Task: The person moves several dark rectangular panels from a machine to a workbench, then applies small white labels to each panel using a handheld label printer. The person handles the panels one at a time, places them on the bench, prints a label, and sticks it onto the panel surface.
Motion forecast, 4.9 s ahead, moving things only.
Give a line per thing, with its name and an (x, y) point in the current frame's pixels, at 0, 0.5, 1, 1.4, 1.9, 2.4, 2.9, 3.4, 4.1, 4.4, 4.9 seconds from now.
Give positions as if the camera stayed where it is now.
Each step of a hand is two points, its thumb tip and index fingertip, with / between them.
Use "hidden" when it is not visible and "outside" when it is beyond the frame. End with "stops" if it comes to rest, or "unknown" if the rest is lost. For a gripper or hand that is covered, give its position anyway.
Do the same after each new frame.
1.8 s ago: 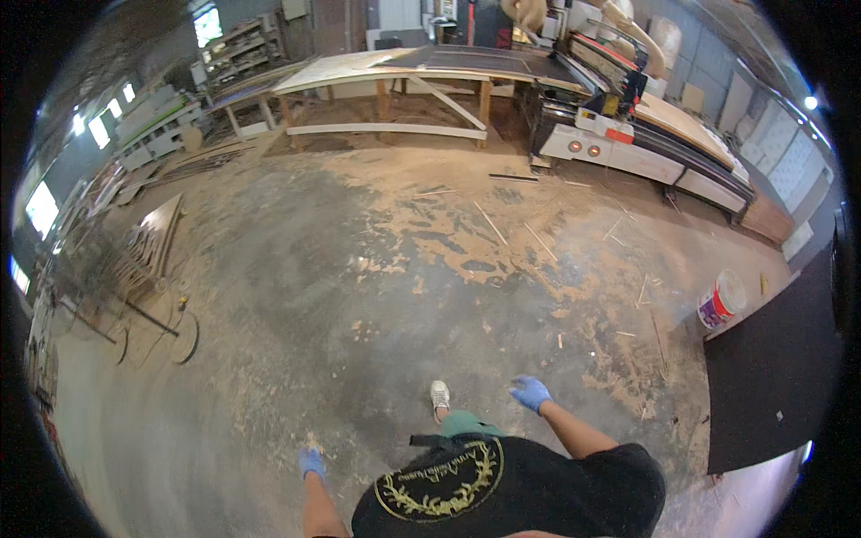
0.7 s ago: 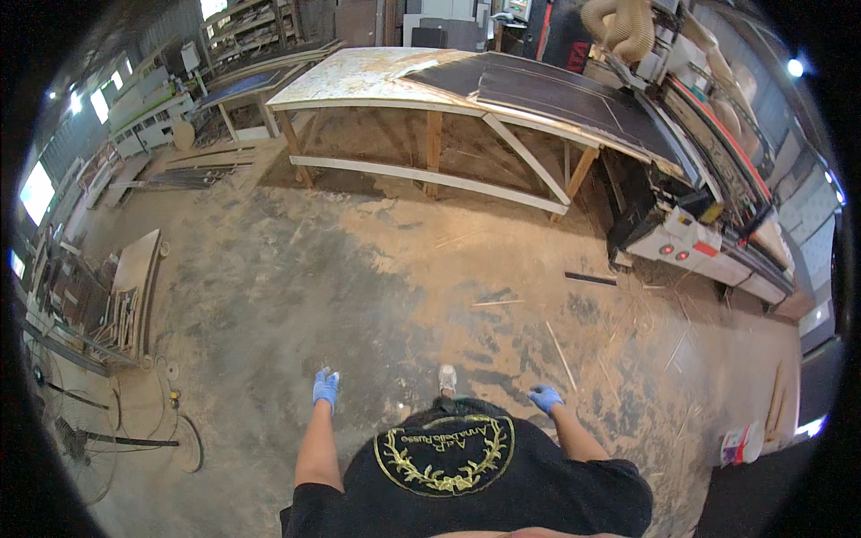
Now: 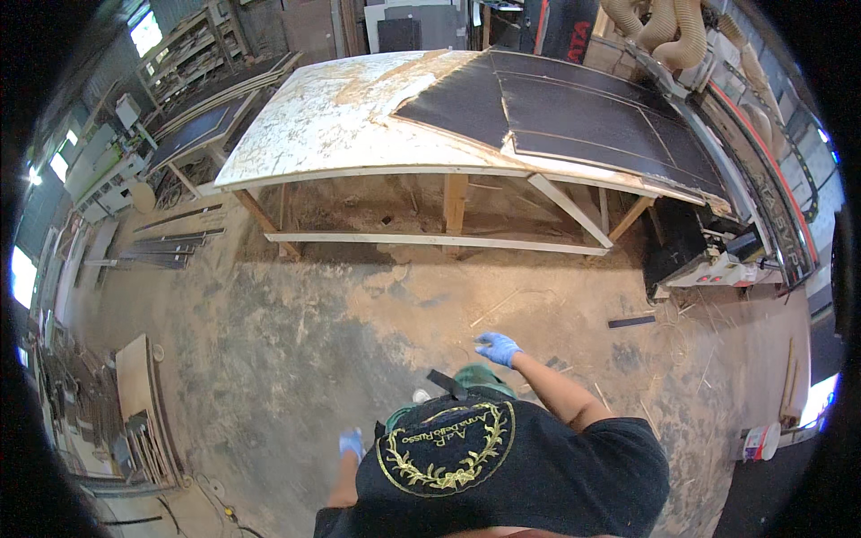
white label backing strip: hidden (398, 83) (397, 80) (399, 88) (381, 74) (386, 80) (397, 95) (395, 98) (423, 89) (418, 99) (412, 99)
left hand: (360, 429)/(359, 430) (349, 194)/(340, 187) (386, 112)/(378, 104) (396, 109)/(395, 105) (387, 83)/(393, 81) (395, 93)/(400, 92) (400, 127)/(409, 132) (390, 128)/(394, 129) (427, 108)/(432, 106) (427, 105)/(431, 103) (416, 93)/(418, 89)
right hand: (477, 348)/(479, 341) (470, 222)/(474, 221) (461, 199)/(466, 200) (443, 185)/(448, 188) (395, 95)/(403, 90) (399, 101)/(403, 94) (407, 129)/(409, 129) (474, 144)/(484, 142) (438, 105)/(442, 113) (427, 133)/(432, 133) (430, 159)/(434, 159)

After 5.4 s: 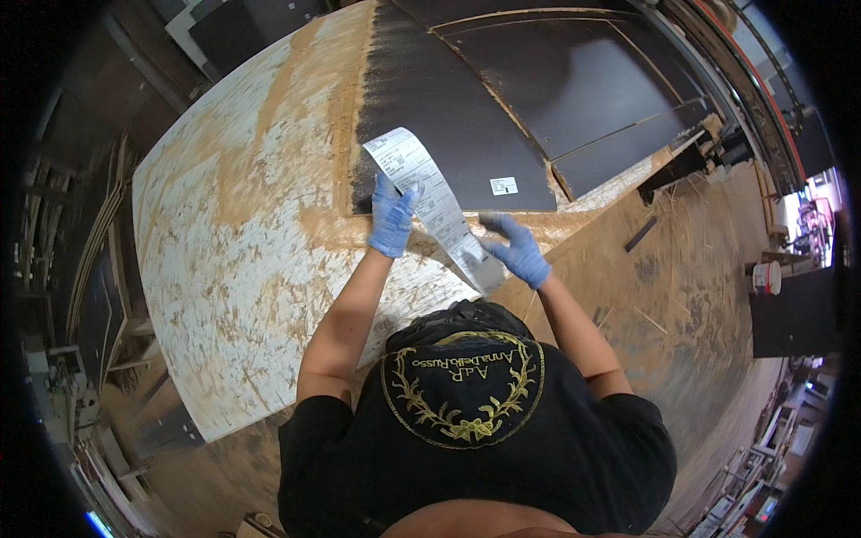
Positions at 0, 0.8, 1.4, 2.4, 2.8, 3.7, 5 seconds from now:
white label backing strip: (433, 204) (513, 195) (530, 187) (547, 231) (424, 377) outside (118, 374)
wide dark plank: (630, 145) (630, 145) (630, 145) (627, 170) (543, 258) (211, 435) (108, 357)
small white label: hidden hidden (596, 168) (587, 196) (460, 324) outside (77, 393)
left hand: (420, 184)/(408, 163) (495, 171)/(499, 172) (525, 163)/(521, 162) (540, 237)/(539, 238) (399, 389)/(395, 385) outside (105, 367)/(108, 360)
right hand: (485, 242)/(485, 218) (541, 207)/(542, 200) (596, 168)/(602, 152) (642, 164)/(630, 162) (605, 204)/(588, 198) (212, 397)/(217, 381) (133, 328)/(139, 316)

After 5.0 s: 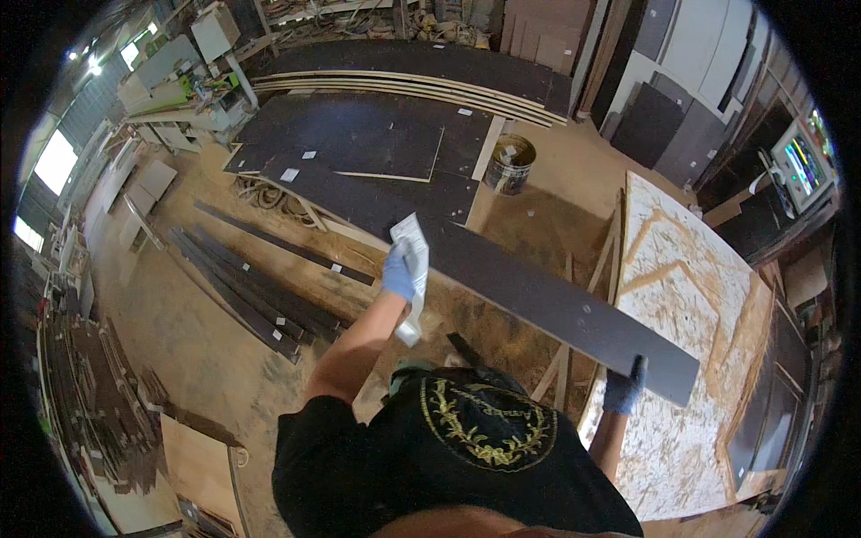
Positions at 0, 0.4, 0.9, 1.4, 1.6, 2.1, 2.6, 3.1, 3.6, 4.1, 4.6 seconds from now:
white label backing strip: (413, 273) (428, 187) (505, 154) (624, 149) (635, 147) (666, 138) (713, 160) (740, 193) (757, 215) (770, 244) (749, 256)
wide dark plank: (478, 266) (465, 170) (457, 84) hidden hidden hidden hidden hidden hidden hidden hidden
small white label: (289, 175) (332, 105) hidden hidden hidden hidden hidden hidden hidden hidden hidden
left hand: (402, 237)/(412, 235) (424, 164)/(434, 161) (507, 148)/(512, 152) (622, 145)/(623, 150) (634, 143)/(635, 147) (667, 137)/(671, 139) (709, 159)/(715, 160) (738, 191)/(740, 195) (763, 214)/(764, 216) (770, 246)/(770, 249) (744, 255)/(742, 257)
right hand: (646, 357)/(637, 343) (558, 206)/(550, 206) (518, 135)/(508, 143) (623, 152)/(620, 154) (634, 152)/(633, 154) (665, 142)/(666, 145) (715, 163)/(721, 170) (751, 196)/(750, 201) (751, 218)/(750, 223) (773, 244)/(774, 247) (756, 254)/(755, 257)

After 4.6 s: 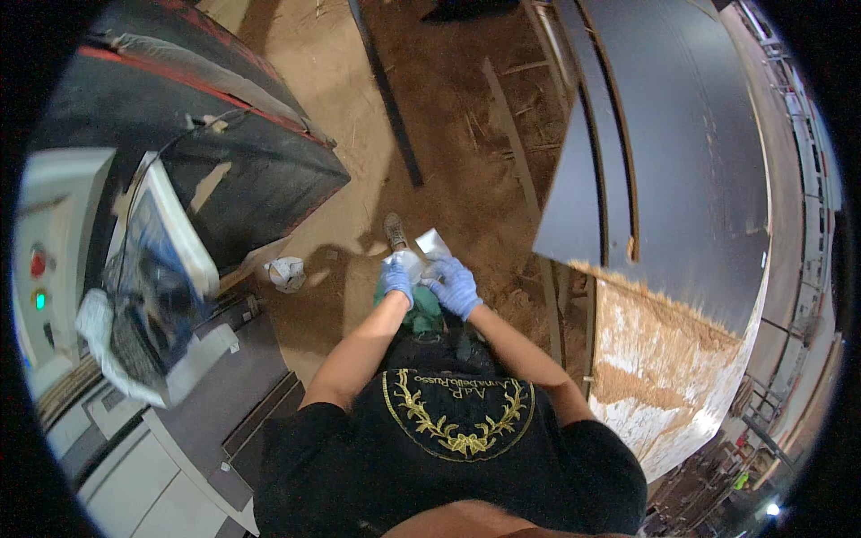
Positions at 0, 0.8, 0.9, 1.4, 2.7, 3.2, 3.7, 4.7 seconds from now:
white label backing strip: (417, 261) (357, 245) (354, 243) (415, 172) (590, 317) (545, 242) (511, 219) (542, 160)
narrow dark panel strip: (386, 94) (399, 121) (400, 121) (404, 150) (644, 228) (640, 207) stops
left hand: (397, 253)/(402, 253) (367, 266)/(360, 260) (368, 265)/(361, 258) (400, 155)/(418, 164) (626, 307)/(622, 294) (566, 203)/(562, 192) (529, 178)/(525, 169) (543, 123)/(545, 114)
right hand: (429, 275)/(435, 268) (411, 183)/(424, 178) (413, 181)/(426, 176) (435, 277)/(450, 273) (656, 414)/(663, 414) (676, 273)/(681, 271) (670, 261)/(680, 269) (619, 314)/(639, 304)

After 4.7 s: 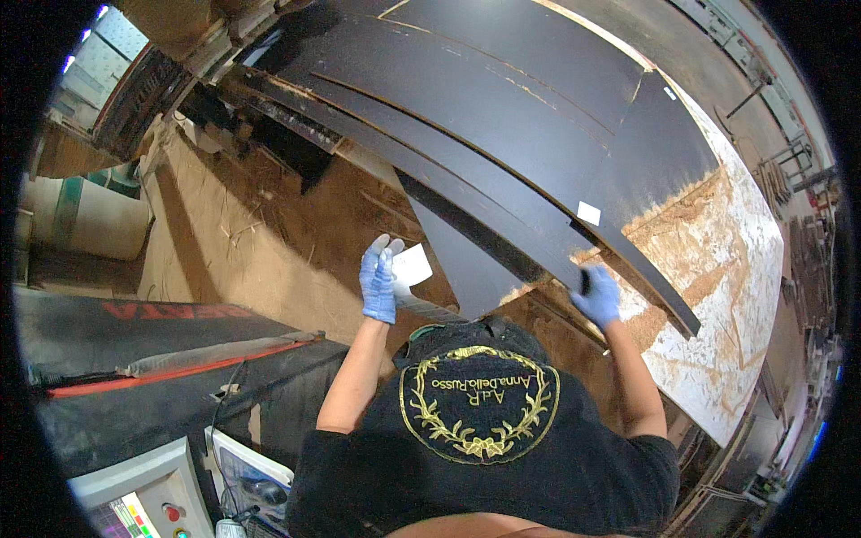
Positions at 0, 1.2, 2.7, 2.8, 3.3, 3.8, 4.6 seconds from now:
white label backing strip: (410, 269) (487, 234) (482, 229) (480, 225) (490, 226) (449, 265) (426, 284)
narrow dark panel strip: (451, 186) (515, 232) (515, 232) (515, 232) (515, 232) (515, 232) (493, 218)
small white label: hidden hidden hidden hidden hidden (503, 253) (510, 234)
left hand: (387, 250)/(387, 238) (486, 232)/(464, 188) (482, 201)/(480, 195) (479, 195)/(478, 190) (486, 212)/(483, 203) (433, 245)/(430, 235) (399, 260)/(394, 251)
right hand: (574, 292)/(583, 270) (497, 273)/(512, 238) (510, 256)/(501, 243) (510, 255)/(501, 242) (501, 253)/(502, 236) (511, 258)/(515, 257) (525, 255)/(534, 238)

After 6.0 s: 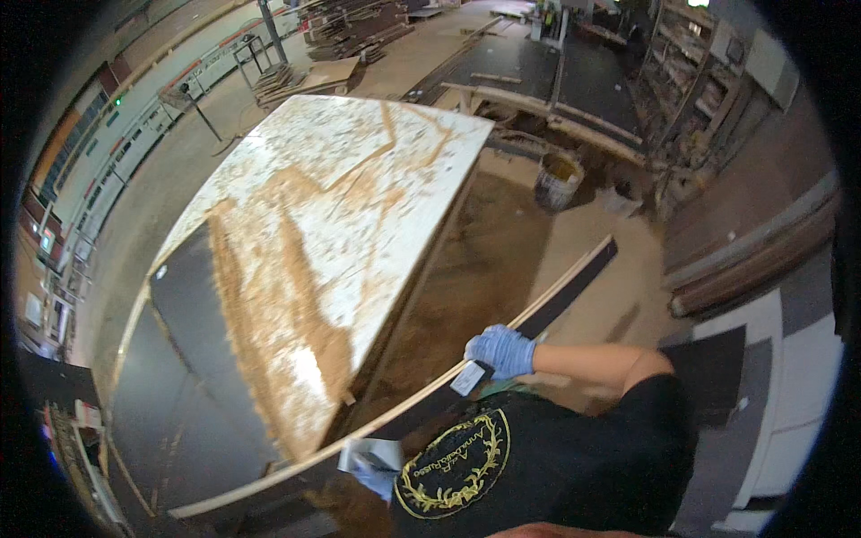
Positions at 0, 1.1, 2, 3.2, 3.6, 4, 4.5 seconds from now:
white label backing strip: (371, 456) (509, 106) (402, 83) (386, 80) (458, 106) (509, 143) (580, 194)
narrow dark panel strip: (430, 408) (500, 66) (455, 63) hidden hidden hidden hidden
narrow dark panel strip: (422, 399) (502, 61) (451, 57) hidden hidden hidden hidden
small white label: (467, 378) (536, 96) (443, 51) hidden hidden hidden hidden
left hand: (367, 453)/(350, 448) (508, 98)/(508, 99) (396, 79)/(393, 83) (382, 78)/(379, 84) (460, 105)/(457, 111) (518, 142)/(516, 153) (596, 200)/(592, 212)
right hand: (489, 378)/(470, 358) (566, 131)/(563, 133) (444, 54)/(445, 60) (393, 102)/(390, 105) (384, 103)/(379, 107) (445, 118)/(444, 127) (503, 202)/(504, 210)

